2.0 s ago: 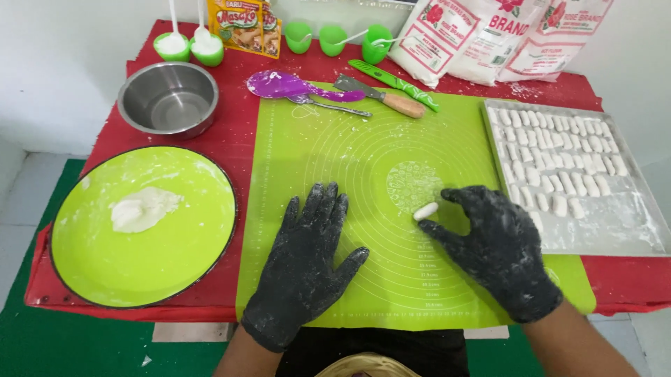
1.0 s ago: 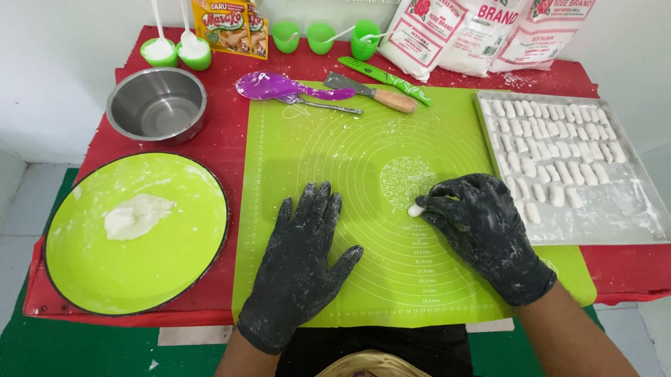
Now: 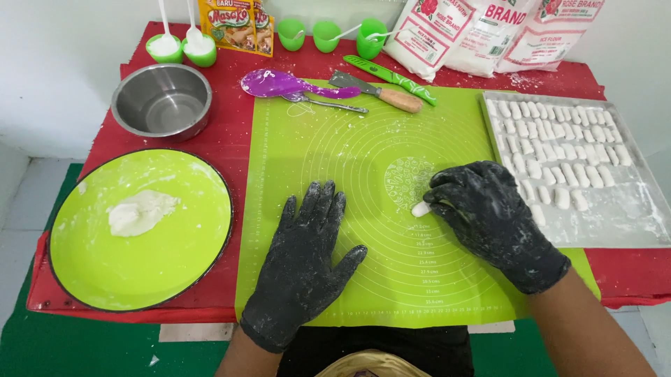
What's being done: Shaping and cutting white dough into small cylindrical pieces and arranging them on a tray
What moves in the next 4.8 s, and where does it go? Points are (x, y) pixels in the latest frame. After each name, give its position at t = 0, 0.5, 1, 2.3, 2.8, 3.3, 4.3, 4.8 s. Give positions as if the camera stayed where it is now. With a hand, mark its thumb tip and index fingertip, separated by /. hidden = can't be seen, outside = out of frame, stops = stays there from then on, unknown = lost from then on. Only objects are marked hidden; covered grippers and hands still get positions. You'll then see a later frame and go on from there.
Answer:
small white dough cylinder: (423, 208) (421, 209) (420, 209) hidden (380, 161) (423, 216) (377, 168) (379, 187)
right hand: (433, 200)/(429, 196) (427, 202)/(428, 197) (431, 204)/(421, 201) (372, 202)/(367, 152) (352, 82)/(330, 39) (456, 278)/(443, 232) (343, 82)/(303, 40) (387, 231)/(379, 179)

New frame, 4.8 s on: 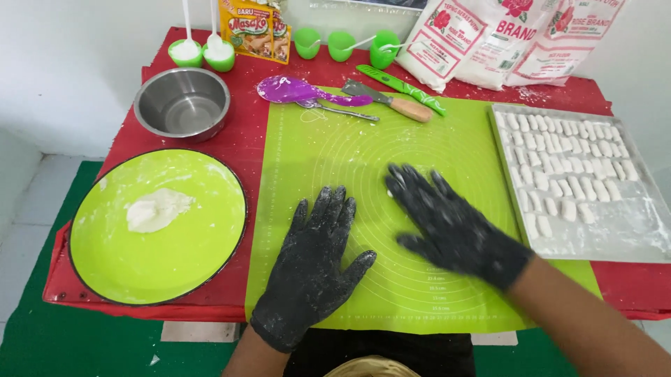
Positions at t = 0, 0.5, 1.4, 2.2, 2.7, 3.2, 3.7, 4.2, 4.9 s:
small white dough cylinder: (391, 193) (421, 214) (410, 218) (382, 165) (397, 186) (415, 210) stops
metal scraper with wooden handle: (387, 99) (387, 99) (387, 99) (387, 99) (387, 99) (387, 99) (391, 100) (484, 113) (495, 149)
left hand: (371, 252)/(351, 202) (371, 253)/(354, 201) (371, 252)/(352, 201) (371, 254)/(351, 201) (371, 254)/(353, 202) (371, 253)/(354, 203) (371, 254)/(356, 203) (377, 240)/(361, 195) (393, 169)/(392, 142)
right hand: (397, 236)/(392, 185) (457, 255)/(462, 203) (398, 254)/(402, 199) (358, 83)/(332, 33) (395, 237)/(390, 188) (486, 233)/(483, 190) (395, 103)/(410, 122) (481, 88)/(468, 107) (487, 113)/(474, 126)

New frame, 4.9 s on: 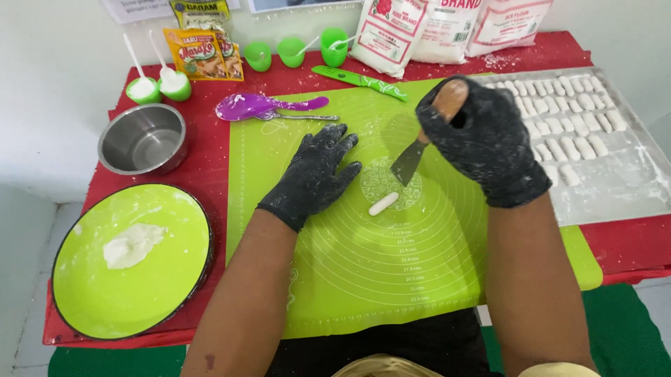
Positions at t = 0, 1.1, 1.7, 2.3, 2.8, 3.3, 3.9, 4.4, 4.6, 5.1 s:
small white dough cylinder: (384, 203) (384, 203) (384, 203) (384, 203) (378, 207) (362, 183) (345, 158) (383, 194) (356, 163) (356, 163)
metal scraper with wooden handle: (427, 133) (361, 148) (298, 121) (271, 115) (263, 117) (243, 115) (201, 116) (221, 113) (226, 112) (219, 112)
left hand: (359, 165)/(355, 138) (380, 154)/(380, 125) (318, 103)/(324, 98) (266, 86)/(283, 76) (256, 86)/(276, 78) (237, 88)/(261, 77) (177, 92)/(206, 71) (204, 86)/(236, 68) (208, 85)/(239, 69) (205, 86)/(233, 68)
right hand: (426, 95)/(418, 110) (356, 160)/(359, 131) (409, 98)/(396, 105) (391, 97)/(385, 99) (357, 234)/(350, 180) (325, 199)/(317, 152) (308, 117)/(280, 73) (405, 262)/(376, 222) (420, 234)/(408, 192) (334, 198)/(319, 156)

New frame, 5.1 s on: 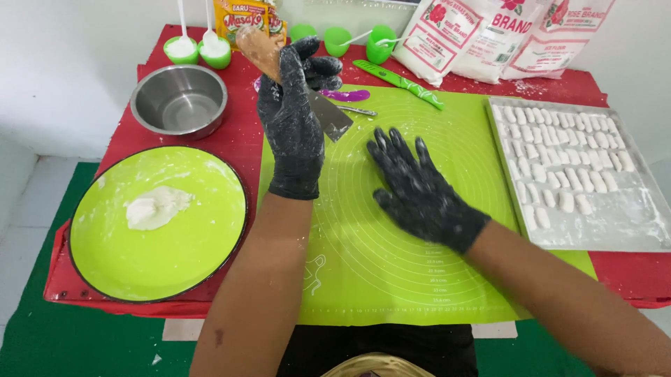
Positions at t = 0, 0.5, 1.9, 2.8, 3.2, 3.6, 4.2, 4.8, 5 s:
metal scraper with wooden handle: (297, 85) (286, 82) (462, 116) (447, 117) (443, 118) (443, 118) (441, 118) (441, 118) (426, 122)
left hand: (287, 56)/(313, 43) (270, 54)/(299, 37) (371, 130)/(359, 133) stops
right hand: (378, 191)/(372, 147) (367, 42)/(352, 10) (448, 103)/(458, 98) (421, 106)/(434, 87) (429, 108)/(435, 85) (417, 109)/(434, 83) (415, 110)/(432, 84) (418, 112)/(422, 97) (406, 117)/(412, 108)

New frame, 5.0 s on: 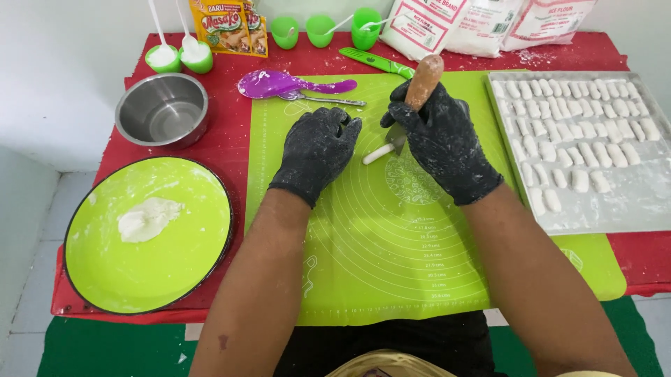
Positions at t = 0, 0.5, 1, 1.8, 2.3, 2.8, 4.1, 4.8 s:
metal scraper with wooden handle: (410, 109) (439, 91) (415, 85) (409, 120) (396, 121) (394, 123) (398, 119) (435, 85)
left hand: (359, 121)/(345, 122) (359, 120)/(347, 120) (376, 127)/(386, 109) (332, 83)/(346, 86) (326, 90)/(333, 102) (319, 79)/(327, 84) (321, 84)/(330, 89) (323, 81)/(336, 79)
right hand: (388, 105)/(393, 96) (417, 78)/(422, 60) (408, 102)/(411, 86) (388, 107)/(397, 104) (384, 103)/(394, 94) (379, 109)/(391, 97) (382, 104)/(394, 97) (439, 65)/(441, 70)

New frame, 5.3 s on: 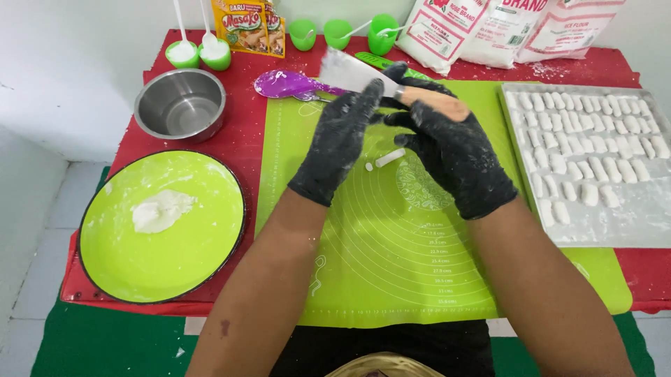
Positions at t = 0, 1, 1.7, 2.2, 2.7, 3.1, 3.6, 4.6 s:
metal scraper with wooden handle: (394, 90) (304, 80) (310, 77) (309, 80) (297, 82) (282, 86) (352, 80) (436, 122)
tiny white dough bit: hidden hidden hidden (335, 153) (269, 167) (230, 175) (191, 183) (191, 183)
tiny white dough bit: (369, 167) (369, 167) (352, 162) (335, 157) (269, 169) (229, 177) (189, 185) (189, 185)
left hand: (372, 106)/(384, 83) (287, 39)/(293, 33) (291, 41)/(304, 41) (296, 60)/(322, 50) (263, 74)/(283, 70) (225, 89)/(213, 96) (337, 86)/(343, 59) (353, 82)/(367, 71)
right hand: (385, 130)/(372, 106) (387, 142)/(373, 137) (360, 157)/(352, 158) (331, 160)/(322, 148) (191, 180)/(185, 178) (180, 179)/(180, 170) (381, 82)/(374, 73) (439, 96)/(446, 97)

